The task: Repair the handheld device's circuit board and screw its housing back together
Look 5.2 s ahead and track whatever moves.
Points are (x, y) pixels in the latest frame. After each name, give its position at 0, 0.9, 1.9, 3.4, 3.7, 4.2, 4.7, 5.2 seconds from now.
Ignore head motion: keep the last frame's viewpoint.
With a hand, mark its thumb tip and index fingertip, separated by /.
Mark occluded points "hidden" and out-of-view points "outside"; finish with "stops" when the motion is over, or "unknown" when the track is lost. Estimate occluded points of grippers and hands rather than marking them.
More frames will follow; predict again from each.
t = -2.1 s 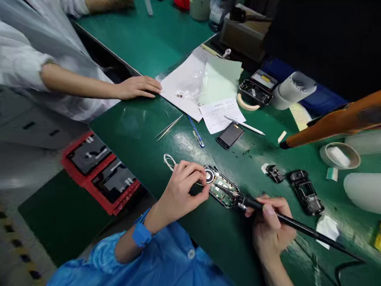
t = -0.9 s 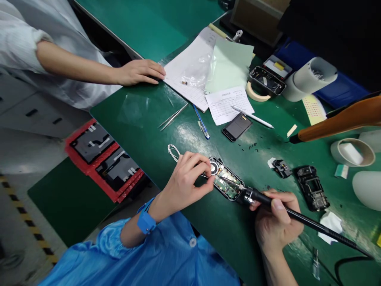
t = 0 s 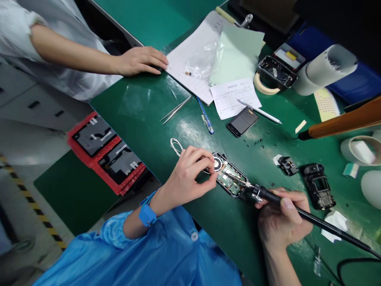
black soldering iron: (281, 202) (271, 199) stops
coil of solder wire: (176, 146) (174, 139) (180, 131) stops
right hand: (279, 193)/(276, 197) (267, 187)/(263, 193) (266, 187)/(261, 191) (267, 187)/(263, 192) stops

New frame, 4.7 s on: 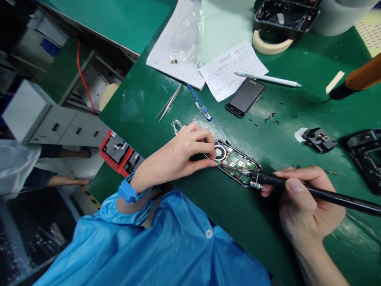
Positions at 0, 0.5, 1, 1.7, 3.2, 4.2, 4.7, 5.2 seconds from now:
black soldering iron: (287, 185) (286, 186) (285, 185) (294, 184) (317, 190) (321, 195) (316, 181) (316, 178)
coil of solder wire: (177, 126) (177, 126) (177, 126) (174, 124) (158, 123) stops
metal tweezers: (170, 102) (170, 102) (170, 102) (170, 102) (172, 102) (168, 174) (188, 156) (195, 150)
left hand: (217, 162)/(212, 164) (216, 161)/(212, 164) (216, 161)/(212, 162) (214, 154)/(208, 157) (165, 103)/(165, 105) (182, 171)/(182, 172) (219, 154)/(210, 156) (218, 152)/(210, 157)
right hand: (283, 170)/(279, 177) (284, 172)/(280, 180) (280, 172)/(275, 176) (289, 172)/(288, 178) (306, 186)/(313, 174) (318, 193)/(324, 184) (313, 185)/(334, 177) (312, 183)/(330, 174)

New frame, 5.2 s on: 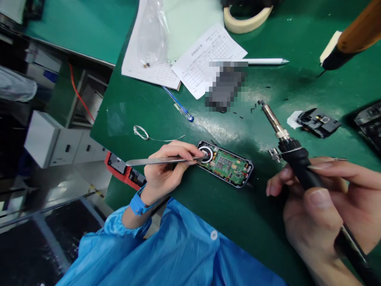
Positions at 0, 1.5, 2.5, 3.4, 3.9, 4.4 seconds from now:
black soldering iron: (306, 176) (222, 173) (235, 168) (234, 172) (262, 188) (294, 208)
metal tweezers: (164, 160) (171, 167) (171, 168) (177, 173) (179, 190) (178, 189)
left hand: (198, 155)/(191, 161) (197, 163)/(196, 170) (198, 165)/(196, 166) (198, 169)/(200, 171) (201, 173)/(205, 173) (202, 170)/(206, 171)
right hand: (301, 183)/(324, 170) (217, 175)/(203, 161) (215, 172)/(214, 160) (217, 177)/(216, 162) unknown

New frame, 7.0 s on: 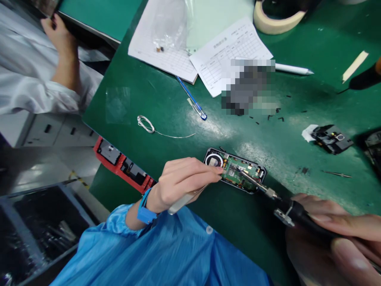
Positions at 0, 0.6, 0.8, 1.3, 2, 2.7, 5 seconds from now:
black soldering iron: (313, 225) (293, 219) (292, 219) (297, 222) (312, 222) (306, 220) hidden
metal tweezers: (188, 198) (192, 202) (191, 204) (193, 206) (194, 200) (192, 198) (177, 127)
left hand: (214, 177)/(221, 178) (213, 180)/(221, 180) (213, 179)/(220, 180) (213, 181)/(219, 182) (214, 179)/(221, 180) (214, 177)/(222, 181) (177, 135)/(187, 144)
right hand: (328, 235)/(304, 220) (296, 216)/(288, 210) (296, 217)/(289, 213) (307, 219)/(295, 213) (313, 210)/(306, 213) (301, 206)/(295, 208) unknown

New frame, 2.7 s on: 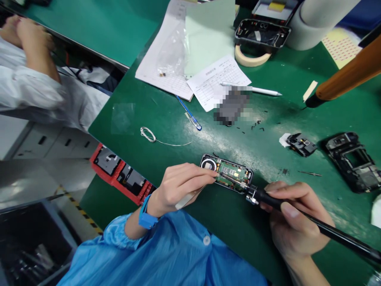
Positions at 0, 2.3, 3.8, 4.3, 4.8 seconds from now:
black soldering iron: (280, 206) outside hidden hidden hidden
metal tweezers: (189, 197) (180, 135) (182, 139) stops
black tablet panel: hidden outside outside (120, 119) (132, 107)
left hand: (208, 179)/(215, 181) (176, 142)/(184, 151) (111, 133)/(94, 123) (134, 134)/(103, 112) (135, 129)/(106, 104)

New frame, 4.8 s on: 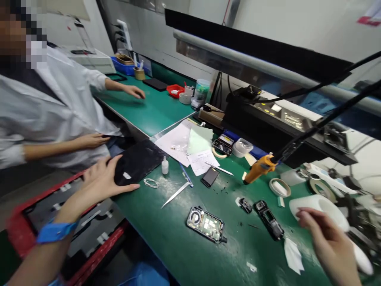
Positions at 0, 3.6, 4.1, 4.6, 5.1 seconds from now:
open handheld device with circuit board: (205, 225) (205, 225) (203, 213) (202, 204) (202, 204)
black tablet panel: (139, 162) hidden (160, 232) (191, 260) (204, 256)
small white glue bottle: (165, 166) (165, 166) (165, 166) (165, 166) (276, 284)
right hand: (298, 209)/(298, 210) (242, 284)/outside (199, 219)/(203, 200) (258, 274)/(275, 278) (267, 281)/(266, 273)

